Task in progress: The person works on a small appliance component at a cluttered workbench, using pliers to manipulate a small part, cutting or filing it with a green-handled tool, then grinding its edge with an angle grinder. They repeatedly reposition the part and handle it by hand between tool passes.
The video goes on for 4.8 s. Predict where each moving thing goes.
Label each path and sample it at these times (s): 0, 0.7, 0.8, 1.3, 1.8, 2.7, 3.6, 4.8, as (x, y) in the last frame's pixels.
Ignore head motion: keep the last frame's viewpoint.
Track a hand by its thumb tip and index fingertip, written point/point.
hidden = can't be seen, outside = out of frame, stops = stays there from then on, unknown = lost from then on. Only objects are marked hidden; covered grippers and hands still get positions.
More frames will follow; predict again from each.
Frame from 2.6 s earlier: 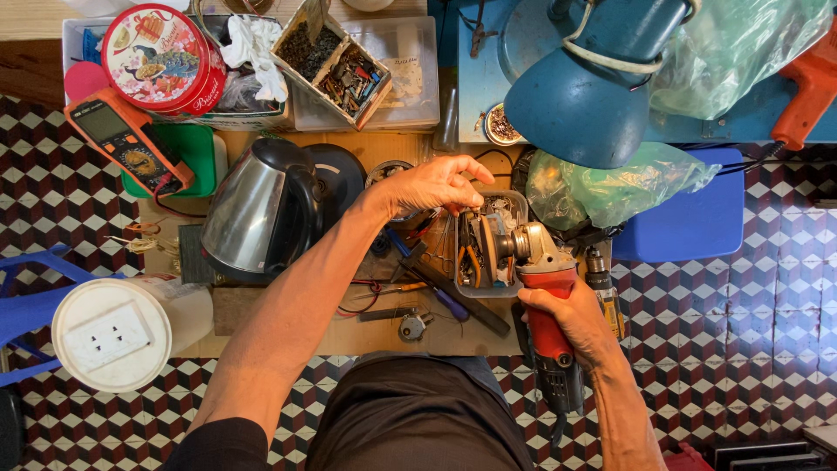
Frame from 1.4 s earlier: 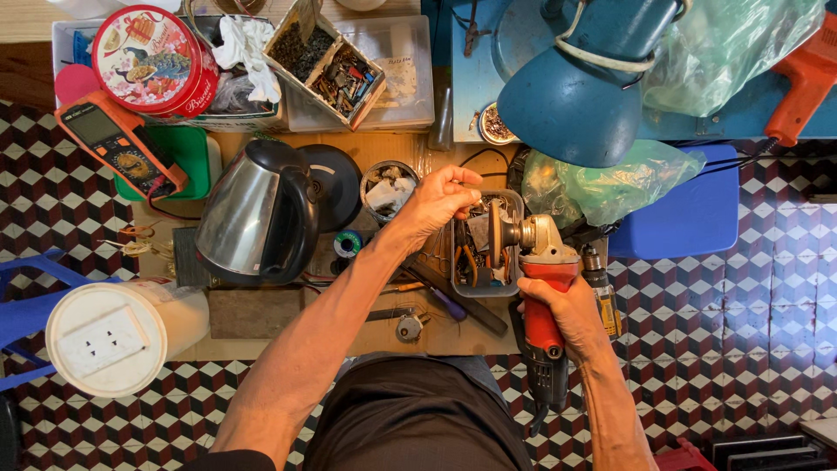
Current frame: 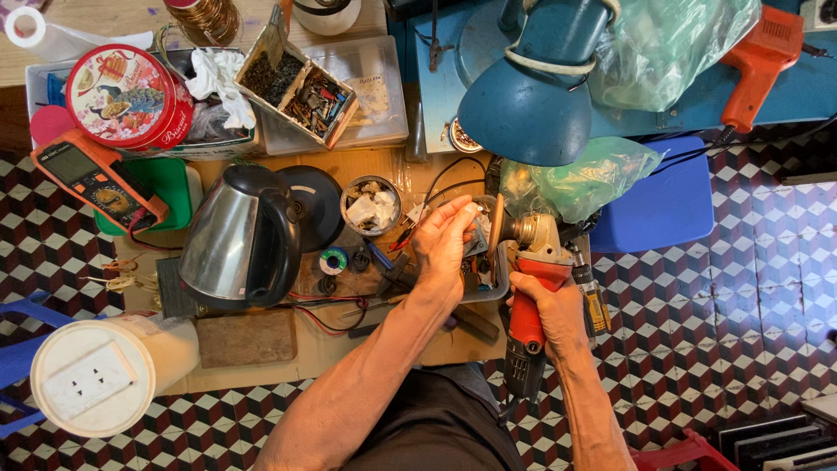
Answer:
red angle grinder: (531, 304) (528, 303) (529, 304) (630, 347) (670, 396) (741, 368) (716, 312) (723, 315)
left hand: (471, 210)/(468, 201) (474, 206)/(470, 198) (468, 206)/(466, 197) (505, 404)/(512, 383) (541, 449)/(566, 405) (650, 397)/(646, 390) (436, 217)/(430, 211) (698, 354)/(661, 337)
right hand: (518, 276)/(521, 269) (514, 276)/(519, 268) (516, 275)/(522, 268) (654, 316)/(648, 309) (715, 374)/(696, 367) (761, 340)/(745, 337) (745, 277)/(722, 267) (731, 286)/(691, 278)

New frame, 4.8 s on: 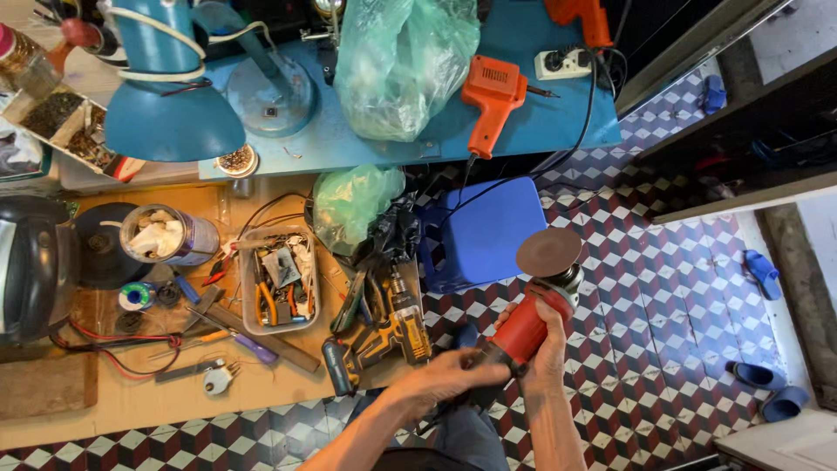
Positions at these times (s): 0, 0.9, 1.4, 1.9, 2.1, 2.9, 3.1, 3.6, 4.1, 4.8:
red angle grinder: (526, 330) (521, 234) (517, 229) (518, 223) stops
tiny metal contact piece: hidden hidden hidden hidden hidden hidden hidden (395, 338) (297, 371) (331, 357)
left hand: (507, 370)/(498, 361) (495, 363)/(451, 338) (488, 362)/(444, 345) (478, 360)/(467, 343) (447, 332)/(448, 325) (329, 157)/(328, 147) (335, 136)/(331, 126) (382, 341)/(394, 342) (280, 375)/(297, 375) (195, 304)/(170, 287)
right hand: (542, 303)/(520, 300) (500, 234)/(523, 231) (492, 226)/(523, 218) (490, 235)/(533, 213) (495, 250)/(521, 230) (441, 351)/(457, 341) (465, 370)/(475, 362) (411, 351)/(406, 338) (308, 373)/(308, 366) (336, 367)/(338, 363)

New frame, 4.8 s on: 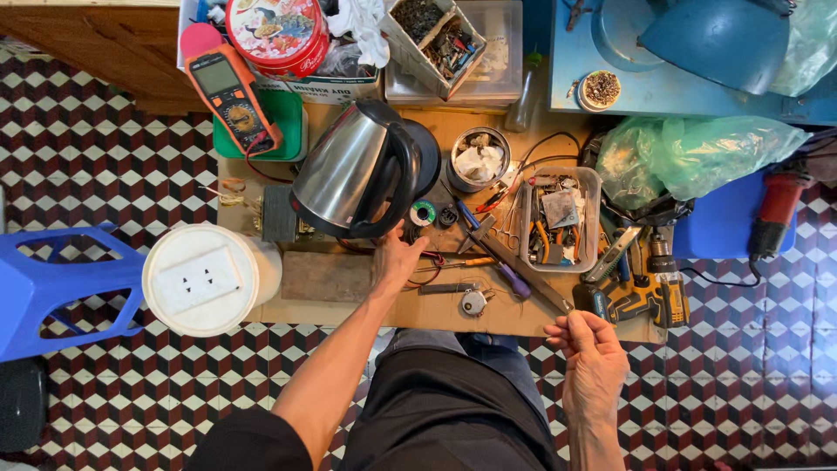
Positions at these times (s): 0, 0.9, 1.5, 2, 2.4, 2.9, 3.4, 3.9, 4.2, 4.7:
tiny metal contact piece: (569, 307) (555, 255) (564, 297) (571, 220) (557, 204) stops
round black kettle connector: (447, 217) (447, 217) (490, 209) (529, 201) (560, 185) (569, 182) (567, 182) (570, 181) (566, 186) (563, 184)
round black kettle connector: (409, 234) (426, 244) (422, 241) stops
left hand: (428, 230)/(400, 209) (429, 239)/(423, 228) (454, 225)/(442, 206) (527, 220)/(525, 186) (550, 214)/(555, 178) (558, 208)/(561, 184) (555, 209)/(557, 178) (556, 209)/(561, 174) (552, 213)/(560, 181) (541, 200)/(555, 180)
right hand: (579, 318)/(574, 314) (570, 264)/(563, 262) (579, 305)/(572, 302) (585, 228)/(577, 222) (569, 206)/(558, 206) (569, 210)/(564, 208) (572, 211)/(571, 200) (570, 215)/(572, 204) (568, 214)/(568, 205) (565, 211)/(561, 199)

